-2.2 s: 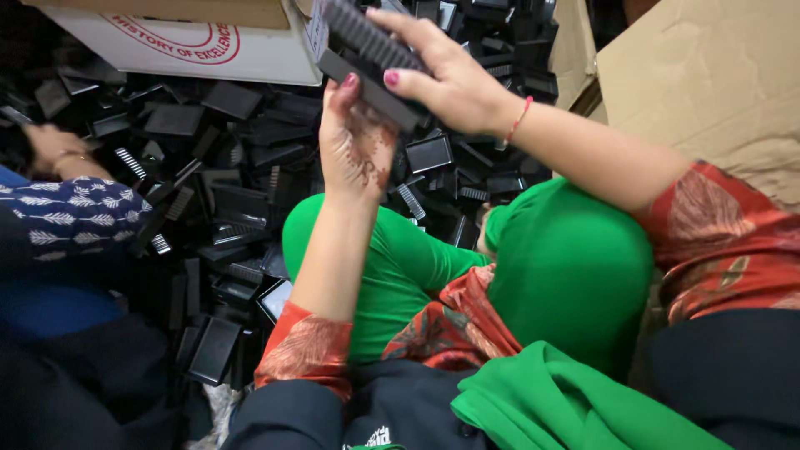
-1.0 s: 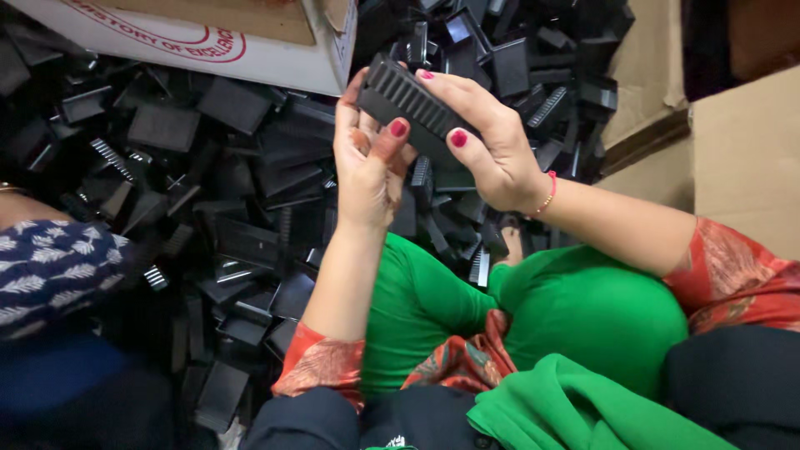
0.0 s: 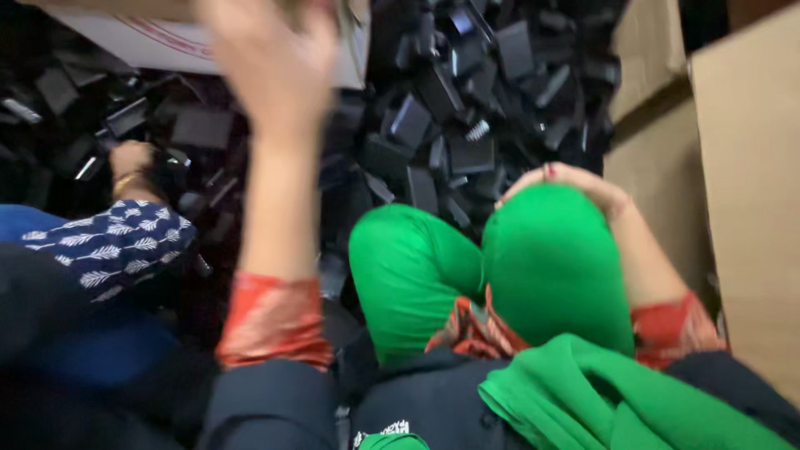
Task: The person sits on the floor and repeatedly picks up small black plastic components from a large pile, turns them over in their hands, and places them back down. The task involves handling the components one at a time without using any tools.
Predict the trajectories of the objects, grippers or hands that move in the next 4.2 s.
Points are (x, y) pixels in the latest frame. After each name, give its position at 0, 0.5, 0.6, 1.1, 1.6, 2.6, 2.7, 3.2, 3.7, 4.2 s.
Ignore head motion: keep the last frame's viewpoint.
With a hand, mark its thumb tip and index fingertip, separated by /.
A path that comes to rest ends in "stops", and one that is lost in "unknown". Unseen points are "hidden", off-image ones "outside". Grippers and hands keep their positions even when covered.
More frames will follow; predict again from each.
black ribbed plastic cover: hidden hidden hidden hidden hidden (541, 107) (545, 107) (518, 118) (486, 105) (451, 92)
black ribbed plastic cover: hidden hidden hidden hidden hidden hidden hidden (362, 140) (352, 135) (297, 182)
right hand: (544, 168)/(503, 200) (599, 206)/(544, 230) (584, 200)/(535, 227) (487, 180)/(483, 167) (469, 201)/(480, 165) (571, 115)/(529, 99) (580, 112)/(534, 101) (535, 121)/(515, 111) (470, 80)/(470, 46) (474, 82)/(451, 72)

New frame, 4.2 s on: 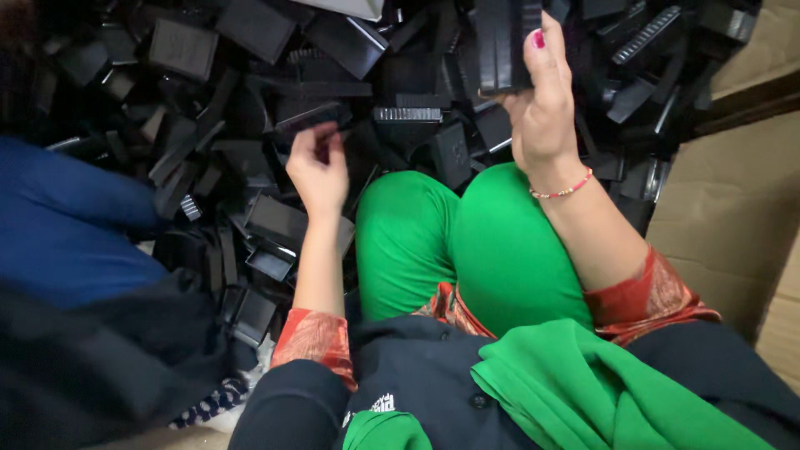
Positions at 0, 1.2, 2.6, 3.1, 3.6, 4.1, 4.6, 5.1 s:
black ribbed plastic cover: (506, 44) (463, 66) hidden hidden hidden hidden hidden hidden
black ribbed plastic cover: (408, 116) (408, 116) (408, 116) (418, 85) (578, 43) (533, 32) (491, 37) (492, 27)
black plastic tray: hidden hidden hidden hidden hidden hidden (359, 45) (418, 52)
left hand: (335, 129)/(331, 121) (439, 105)/(412, 43) unknown
right hand: (539, 37)/(513, 13) (469, 96)/(469, 31) (484, 87)/(498, 40) (458, 101)/(480, 35) (549, 62)/(574, 7) (541, 43)/(524, 29) (492, 44)/(493, 13) (483, 52)/outside

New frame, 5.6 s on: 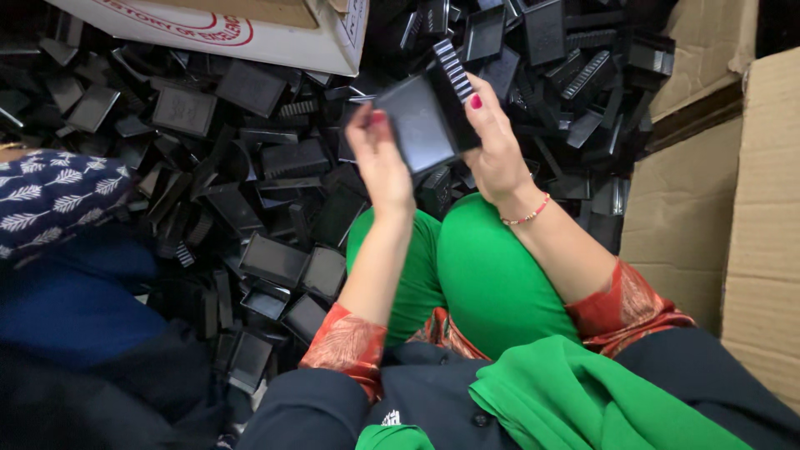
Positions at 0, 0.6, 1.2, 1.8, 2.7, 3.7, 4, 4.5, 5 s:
black ribbed plastic cover: (454, 90) (425, 118) (415, 137) hidden hidden hidden hidden hidden hidden
black plastic tray: (415, 127) (401, 138) (397, 153) hidden hidden hidden hidden hidden hidden
black ribbed plastic cover: hidden hidden hidden hidden (441, 96) (427, 97) (407, 125) (407, 152) hidden
black plastic tray: hidden hidden hidden hidden (385, 124) (392, 138) (393, 142) (398, 174) hidden
left hand: (379, 117)/(384, 105) (414, 140)/(397, 99) (403, 154)/(377, 108) unknown
right hand: (474, 98)/(446, 75) (442, 135)/(437, 85) (422, 182)/(415, 125) (456, 121)/(464, 81) (468, 115)/(444, 109) (438, 138)/(436, 78) (438, 153)/(420, 104) (427, 188)/(412, 142) (453, 126)/(457, 83)

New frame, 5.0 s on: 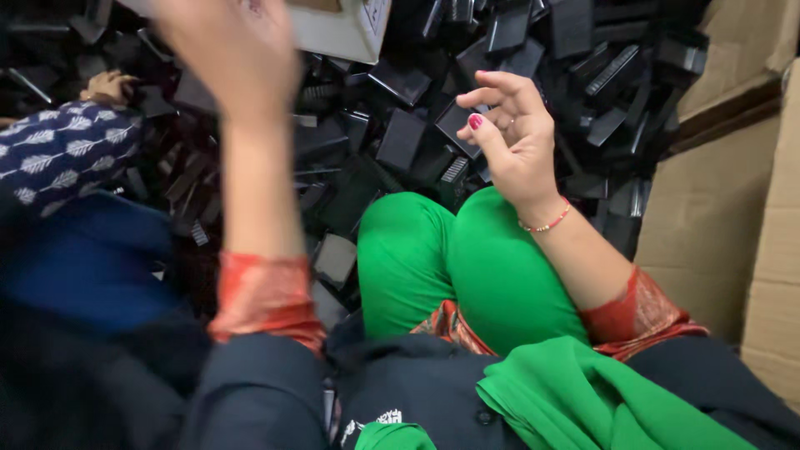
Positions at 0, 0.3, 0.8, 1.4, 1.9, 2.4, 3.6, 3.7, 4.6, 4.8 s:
black ribbed plastic cover: (401, 139) (411, 135) (470, 117) (493, 105) (493, 108) (449, 124) (441, 136) (432, 135) hidden hidden
black plastic tray: hidden hidden hidden hidden hidden (376, 121) (426, 145) (419, 146) hidden hidden
right hand: (477, 120)/(484, 76) (480, 121)/(485, 81) (438, 171)/(479, 64) (486, 110)/(502, 62) (485, 109)/(496, 62) (447, 137)/(448, 84) (465, 149)/(441, 102) (464, 152)/(442, 100) (477, 127)/(482, 89) (488, 111)/(492, 79)

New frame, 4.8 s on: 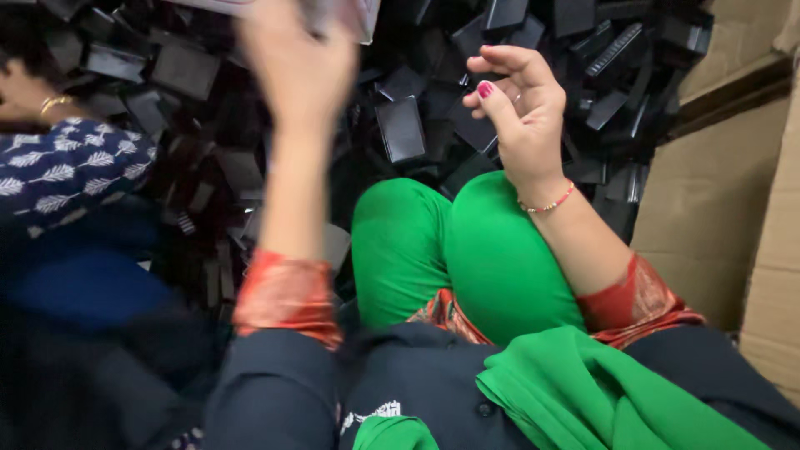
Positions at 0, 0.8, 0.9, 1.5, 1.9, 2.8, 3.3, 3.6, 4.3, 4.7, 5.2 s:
black plastic cover: (401, 129) (475, 85) (509, 61) (466, 78) (449, 85) (450, 102) (438, 108) (421, 121) hidden hidden hidden
black plastic tray: hidden hidden hidden (397, 88) (407, 76) (420, 106) (407, 105) (398, 129) hidden hidden hidden
left hand: (392, 53)/outside (461, 101)/(449, 52) (448, 107)/(448, 59) (441, 110)/(396, 83) (410, 70)/(412, 55) (452, 155)/(408, 58) (444, 159)/(393, 53) (415, 151)/(375, 70) unknown
right hand: (485, 85)/(489, 50) (455, 125)/(485, 26) (476, 98)/(521, 12) (477, 94)/(470, 34) (452, 127)/(455, 52) (463, 151)/(458, 84) (463, 160)/(444, 96) (429, 172)/(424, 102) (549, 75)/(608, 22) (578, 78)/(618, 26) (495, 100)/(507, 45)

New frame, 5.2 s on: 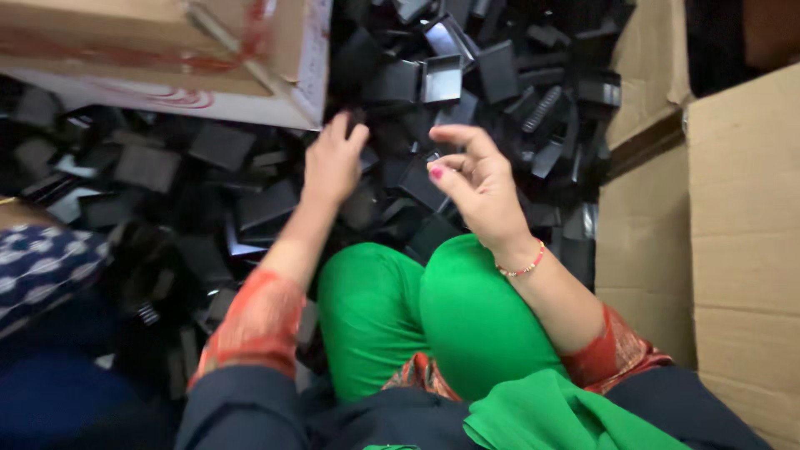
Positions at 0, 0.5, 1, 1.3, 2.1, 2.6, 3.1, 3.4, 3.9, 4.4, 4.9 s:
black ribbed plastic cover: hidden (387, 173) (391, 181) (398, 180) (40, 123) hidden hidden hidden hidden hidden hidden
black plastic tray: hidden (367, 199) (376, 192) (382, 188) (24, 147) hidden hidden hidden hidden hidden hidden
black ribbed plastic cover: hidden hidden hidden hidden hidden hidden (388, 153) (387, 147) (390, 165) (368, 186) (421, 189)
black plastic tray: (423, 183) (423, 183) (423, 183) (423, 183) (423, 183) (423, 183) (423, 183) (420, 155) (470, 166) (465, 200) (465, 200)
shiny black plastic tray: (441, 77) (441, 77) (441, 77) (441, 77) (441, 77) (441, 77) (441, 77) (441, 77) (441, 77) (441, 77) (388, 92)
left hand: (354, 147)/(362, 129) (366, 220)/(331, 139) (384, 202)/(354, 138) (388, 196)/(357, 138) (125, 144)/(30, 122) (404, 160)/(387, 138) (401, 157)/(384, 144) (400, 145)/(395, 131) (389, 152)/(387, 148) (373, 193)/(338, 166) (406, 176)/(406, 156)
right hand: (433, 175)/(437, 128) (389, 227)/(379, 154) (408, 201)/(394, 149) (414, 195)/(397, 147) (404, 216)/(393, 167) (519, 150)/(533, 115) (444, 181)/(448, 142) (429, 192)/(435, 140) (464, 194)/(464, 171) (430, 126)/(429, 90) (409, 127)/(393, 86)

